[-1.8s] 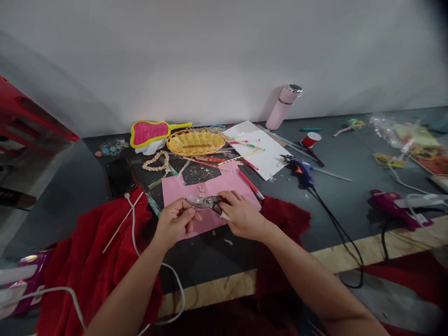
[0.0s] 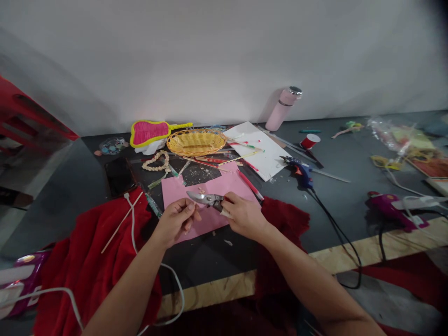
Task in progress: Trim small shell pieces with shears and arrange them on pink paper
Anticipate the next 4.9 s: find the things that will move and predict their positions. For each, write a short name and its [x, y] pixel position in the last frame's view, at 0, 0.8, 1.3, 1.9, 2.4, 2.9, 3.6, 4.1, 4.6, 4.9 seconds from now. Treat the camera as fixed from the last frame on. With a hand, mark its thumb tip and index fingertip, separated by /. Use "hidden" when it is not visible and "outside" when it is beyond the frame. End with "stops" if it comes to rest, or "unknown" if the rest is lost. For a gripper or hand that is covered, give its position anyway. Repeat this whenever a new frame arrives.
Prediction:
metal shears with red and cream handles: [216, 202] [252, 170] [259, 178] stops
small cream shell piece: [194, 203] [177, 191] [177, 194] [180, 195] [185, 198] [191, 199] [189, 199] [195, 199] [199, 206] [201, 207]
left hand: [197, 205]/[195, 210] [180, 195]/[181, 195] [180, 196]/[183, 198] [182, 197]/[184, 199] [186, 199]/[188, 198] [190, 201]/[191, 200] [189, 202]/[191, 201] [192, 203]/[194, 197] [201, 209]/[202, 206] [203, 210]/[204, 210]
right hand: [226, 211]/[222, 208] [248, 177]/[246, 174] [224, 172]/[222, 173] [210, 193]/[206, 194] [221, 191]/[212, 189] [209, 202]/[202, 199] [218, 192]/[211, 190] [207, 199]/[202, 196] [206, 204]/[204, 205] [208, 206]/[205, 206]

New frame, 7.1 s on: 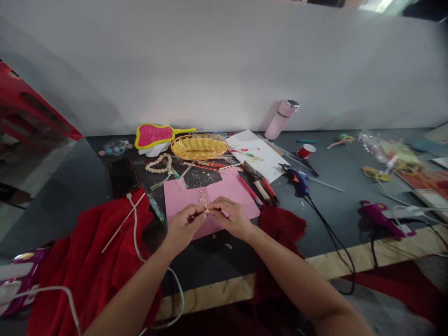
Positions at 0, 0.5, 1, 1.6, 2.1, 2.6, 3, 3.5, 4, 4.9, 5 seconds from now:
metal shears with red and cream handles: [260, 184] [260, 184] [260, 184] [260, 184] [260, 183] [251, 186] [241, 189] [217, 203] [217, 203] [219, 205] [219, 206]
small cream shell piece: [206, 212] [207, 211] [206, 211] [194, 199] [194, 198] [191, 197] [190, 197] [194, 201] [195, 204] [200, 210] [198, 210]
left hand: [207, 214]/[209, 214] [206, 214]/[208, 213] [206, 214]/[209, 213] [195, 204]/[196, 199] [195, 203]/[195, 199] [192, 201]/[193, 198] [192, 201]/[193, 200] [197, 204]/[199, 205] [199, 206]/[201, 211] [201, 209]/[201, 214] [202, 211]/[200, 217]
right hand: [211, 211]/[206, 211] [211, 211]/[206, 210] [211, 211]/[206, 210] [219, 197]/[209, 193] [263, 185]/[263, 185] unknown

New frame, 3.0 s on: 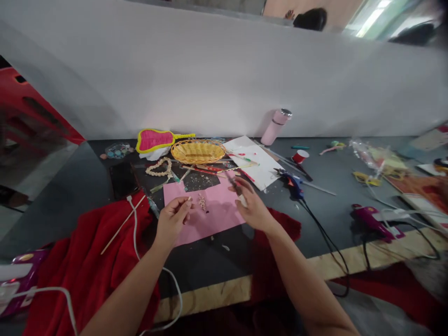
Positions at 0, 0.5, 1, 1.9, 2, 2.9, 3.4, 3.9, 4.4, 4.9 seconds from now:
metal shears with red and cream handles: [238, 190] [215, 204] stops
small cream shell piece: [190, 199] [193, 203] [194, 205] [199, 211] stops
left hand: [191, 202]/[192, 201] [196, 206]/[197, 206] [198, 208]/[200, 212] [200, 211]/[200, 215] [200, 212]/[199, 218] [201, 211]/[201, 215] [201, 213]/[198, 218] [199, 210]/[199, 213] [201, 213]/[198, 218] [199, 210]/[198, 213]
right hand: [237, 201]/[231, 190] [230, 217]/[220, 209] [226, 216]/[220, 202] [228, 214]/[218, 197] [230, 216]/[217, 197] [229, 215]/[218, 197] [228, 218]/[216, 201] [227, 214]/[221, 204] [227, 217]/[217, 202] [228, 214]/[218, 198]

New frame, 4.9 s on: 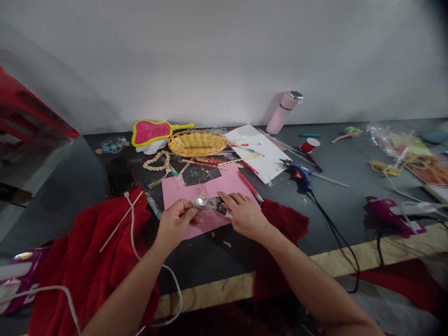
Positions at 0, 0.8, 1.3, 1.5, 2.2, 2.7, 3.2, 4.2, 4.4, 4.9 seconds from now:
left hand: [197, 208]/[197, 210] [197, 207]/[194, 212] [197, 211]/[192, 217] [197, 212]/[191, 218] [198, 211]/[195, 216] [195, 209]/[192, 216] [195, 211]/[193, 218] [198, 209]/[196, 215] [197, 212]/[193, 219] [196, 208]/[192, 215]
right hand: [229, 210]/[218, 193] [227, 213]/[217, 197] [232, 217]/[216, 195] [232, 217]/[216, 197] [231, 214]/[217, 195] [229, 215]/[215, 198] [230, 218]/[215, 202] [230, 213]/[217, 194] [232, 215]/[217, 195] [230, 217]/[215, 198]

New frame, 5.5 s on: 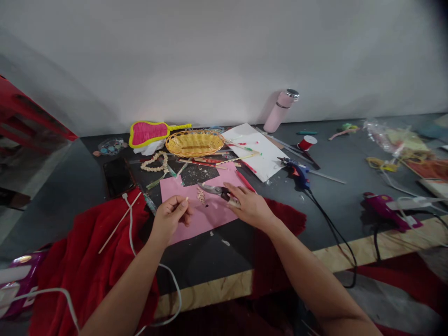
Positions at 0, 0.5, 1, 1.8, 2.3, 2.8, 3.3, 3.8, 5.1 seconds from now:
metal shears with red and cream handles: [224, 193] [233, 188] [247, 181] [254, 182] stops
small cream shell piece: [187, 199] [189, 199] [186, 199] [163, 192] [163, 191] [167, 193] [192, 208] [198, 207] [187, 198]
left hand: [190, 203]/[190, 207] [192, 202]/[190, 206] [190, 202]/[189, 206] [167, 194]/[169, 197] [166, 194]/[168, 198] [170, 194]/[173, 198] [199, 209]/[197, 208] [200, 210]/[196, 210] [191, 203]/[191, 202]
right hand: [228, 203]/[224, 185] [234, 199]/[235, 182] [244, 188]/[247, 175] [241, 163]/[239, 164] [242, 163]/[239, 163] [239, 162]/[235, 160] [204, 208]/[200, 207] [206, 209]/[200, 208] [210, 198]/[206, 199]

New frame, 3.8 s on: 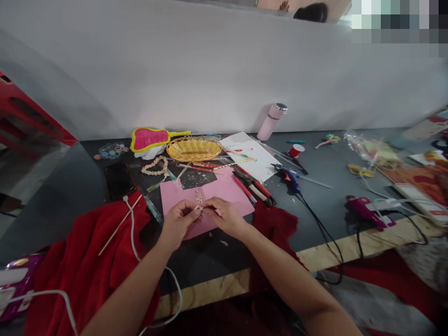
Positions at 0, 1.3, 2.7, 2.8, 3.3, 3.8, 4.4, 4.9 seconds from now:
small cream shell piece: [199, 207] [189, 199] [189, 198] [189, 199] [192, 200] [189, 198] [194, 201] [201, 208]
left hand: [201, 210]/[197, 210] [192, 203]/[192, 203] [188, 202]/[189, 198] [188, 202]/[189, 197] [192, 204]/[193, 200] [188, 201]/[189, 198] [194, 205]/[195, 202] [201, 210]/[203, 207]
right hand: [207, 209]/[201, 208] [210, 199]/[206, 201] [202, 202]/[203, 203] [201, 203]/[202, 203] [202, 201]/[199, 201] [207, 217]/[204, 219] [207, 215]/[204, 217] [209, 207]/[207, 205]

